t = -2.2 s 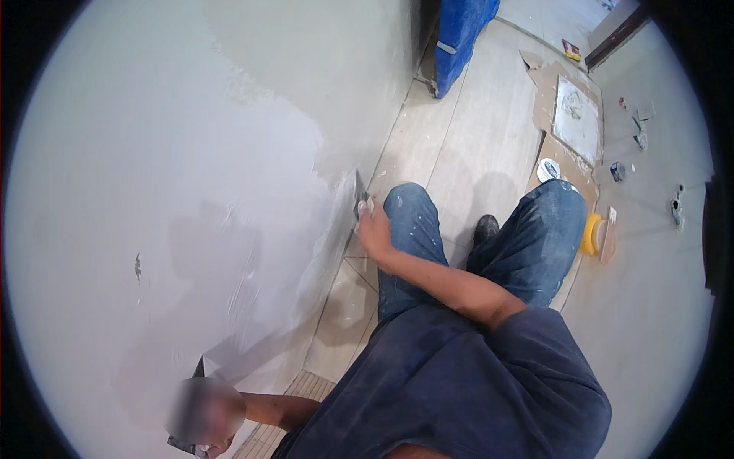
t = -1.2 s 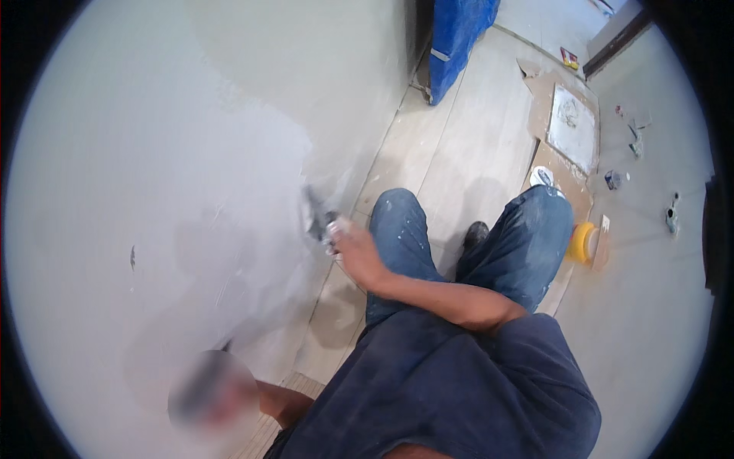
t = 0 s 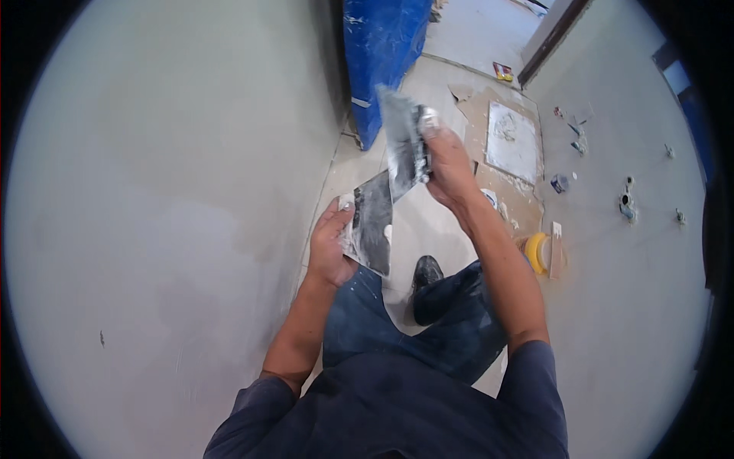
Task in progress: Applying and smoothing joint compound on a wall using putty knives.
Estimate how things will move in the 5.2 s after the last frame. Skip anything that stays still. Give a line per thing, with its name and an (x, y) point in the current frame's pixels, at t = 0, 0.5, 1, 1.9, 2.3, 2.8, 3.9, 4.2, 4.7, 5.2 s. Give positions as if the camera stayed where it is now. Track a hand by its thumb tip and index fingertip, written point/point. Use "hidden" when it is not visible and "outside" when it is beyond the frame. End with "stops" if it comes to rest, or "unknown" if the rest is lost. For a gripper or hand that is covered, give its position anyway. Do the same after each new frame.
wide steel putty knife with white grip: (406, 142) (434, 179) (365, 221) (448, 151) (435, 149) (424, 145) (399, 209) (412, 183) (383, 251) (433, 172)
wide steel putty knife with white grip: (368, 224) (332, 177) (365, 159) (420, 209) (351, 174) (359, 173) (338, 163) (364, 191) (355, 179) (391, 229)
left hand: (345, 200)/(358, 184) (316, 166)/(327, 154) (375, 169)/(392, 177) (403, 175)/(422, 181) (324, 158)/(340, 153) (344, 176)/(331, 175) (321, 190)/(313, 175) (355, 204)/(349, 186) (372, 186)/(382, 192) (389, 215)/(407, 226)
right hand: (426, 117)/(405, 115) (439, 171)/(452, 164) (387, 241)/(374, 235) (466, 117)/(435, 122) (442, 130)/(435, 130) (435, 145)/(428, 132) (410, 240)/(389, 218) (428, 211)/(407, 189) (409, 266)/(398, 264) (460, 197)/(447, 171)

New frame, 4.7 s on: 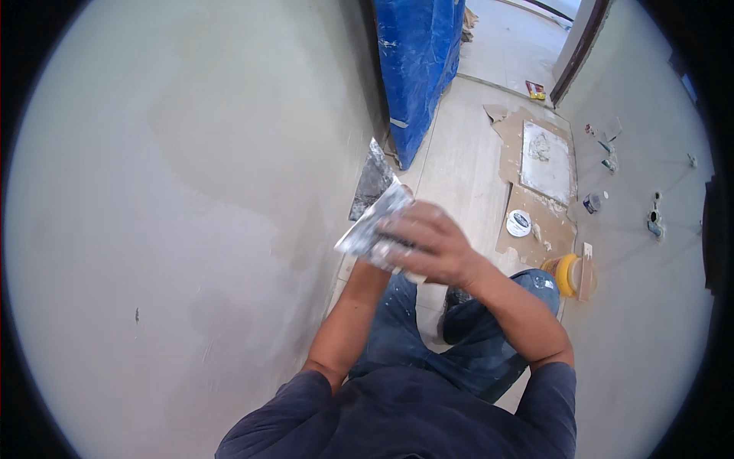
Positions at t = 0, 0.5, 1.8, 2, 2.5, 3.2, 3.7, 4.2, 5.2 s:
wide steel putty knife with white grip: (378, 229) (424, 168) (409, 191) (420, 186) (441, 182) (447, 199) (440, 210) (460, 215) (596, 210)
wide steel putty knife with white grip: (372, 180) (396, 220) (365, 166) (358, 169) (391, 207) (382, 210) (398, 227) (438, 249) (401, 248)
left hand: (387, 187)/(394, 191) (395, 209)/(409, 217) (371, 187)/(367, 184) (370, 190)/(373, 189) (373, 188)/(377, 184) (365, 199)/(372, 194) (386, 220)/(373, 210) (429, 225)/(440, 223) (385, 241)/(373, 230)
right hand: (404, 248)/(387, 238) (453, 192)/(430, 165) (425, 215)/(406, 190) (430, 208)/(413, 182) (462, 163)/(451, 157) (448, 184)/(455, 187) (455, 231)/(434, 218) (473, 183)/(456, 185) (587, 208)/(596, 200)

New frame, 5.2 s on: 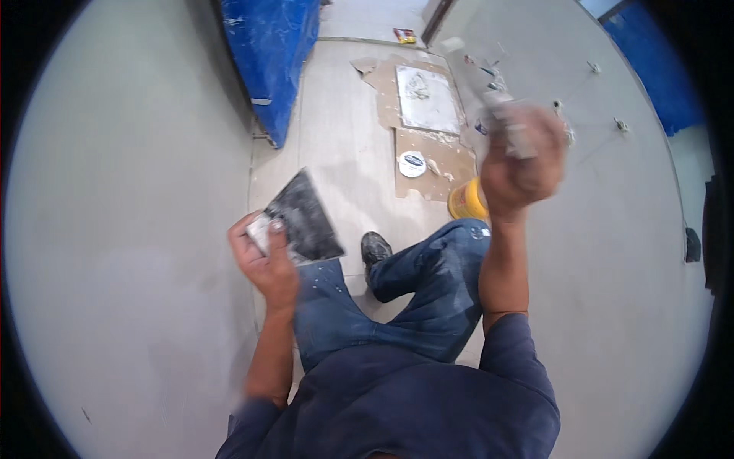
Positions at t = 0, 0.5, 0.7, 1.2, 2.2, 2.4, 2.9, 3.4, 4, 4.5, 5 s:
wide steel putty knife with white grip: (502, 112) (454, 205) (451, 208) (440, 162) (443, 111) (434, 126) (421, 108) (447, 86) (376, 87) (299, 138) (321, 213)
wide steel putty knife with white grip: (296, 223) (247, 274) (228, 294) (246, 297) (271, 264) (276, 258) (274, 259) (304, 162) (339, 96) (250, 192) (282, 257)
left hand: (275, 222)/(260, 214) (228, 271)/(218, 264) (208, 291)/(199, 286) (228, 289)/(225, 286) unknown
right hand: (491, 114)/(500, 101) (458, 200)/(466, 195) (458, 204)/(464, 201) (446, 160)/(445, 158) (449, 109)/(449, 107) (440, 121)/(439, 122) (428, 106)/(426, 105) (450, 84)/(450, 81) (383, 89)/(378, 80) (318, 135)/(303, 128) (308, 196)/(294, 197)

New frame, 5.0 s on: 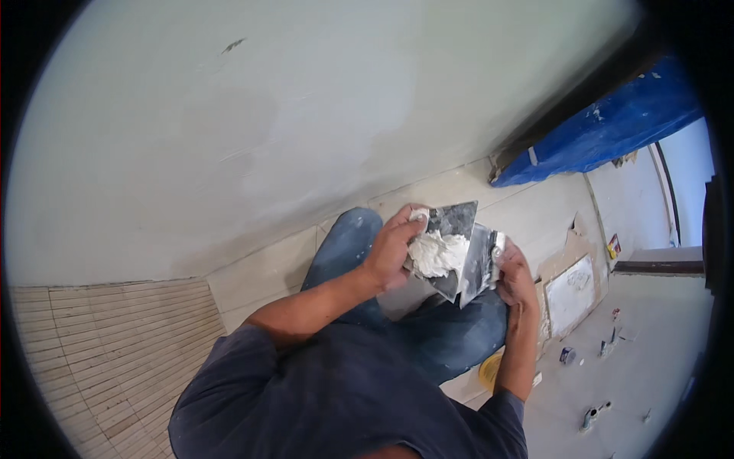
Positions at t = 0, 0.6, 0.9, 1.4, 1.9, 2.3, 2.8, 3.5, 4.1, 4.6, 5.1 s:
wide steel putty knife with white grip: (481, 263) (451, 258) (399, 256) (395, 255) (414, 204) (405, 178) (413, 178) (443, 118) outside (436, 132) (390, 194)
wide steel putty knife with white grip: (442, 246) (369, 236) (357, 243) (330, 210) (220, 213) (213, 220) (210, 226) stops
left hand: (425, 216)/(435, 212) (366, 196)/(381, 198) (369, 202)/(384, 207) (319, 173)/(337, 175) (216, 165)/(234, 164) (214, 179)/(225, 182) (209, 182)/(220, 189) (216, 181)/(231, 186) (216, 186)/(230, 191) (212, 185)/(226, 190) (210, 184)/(225, 187)
right hand: (494, 247)/(483, 232) (470, 275)/(462, 263) (416, 283)/(401, 270) (415, 277)/(400, 263) (420, 206)/(423, 197) (410, 178)/(411, 173) (416, 177)/(415, 177) (454, 110)/(450, 112) unknown

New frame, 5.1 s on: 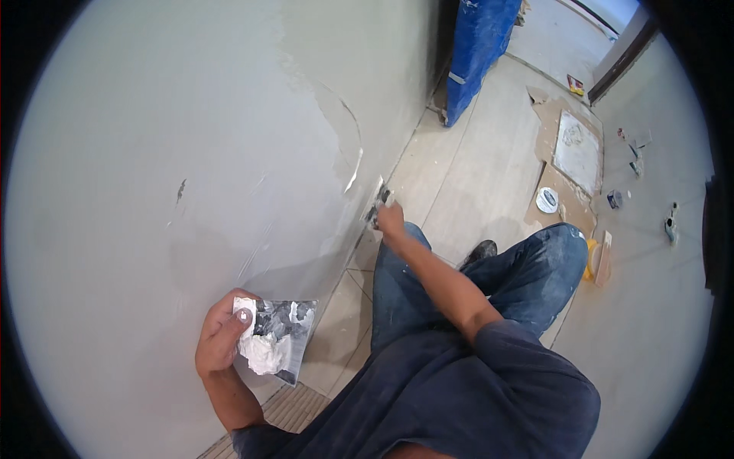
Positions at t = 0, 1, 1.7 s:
wide steel putty knife with white grip: (380, 203) (209, 182) (355, 164)
wide steel putty knife with white grip: (275, 336) (270, 345) (267, 367)
left hand: (245, 310)/(258, 303) (240, 322)/(251, 315) (238, 347)/(250, 337)
right hand: (377, 201)/(377, 197) (241, 180)/(199, 156) (359, 178)/(347, 155)

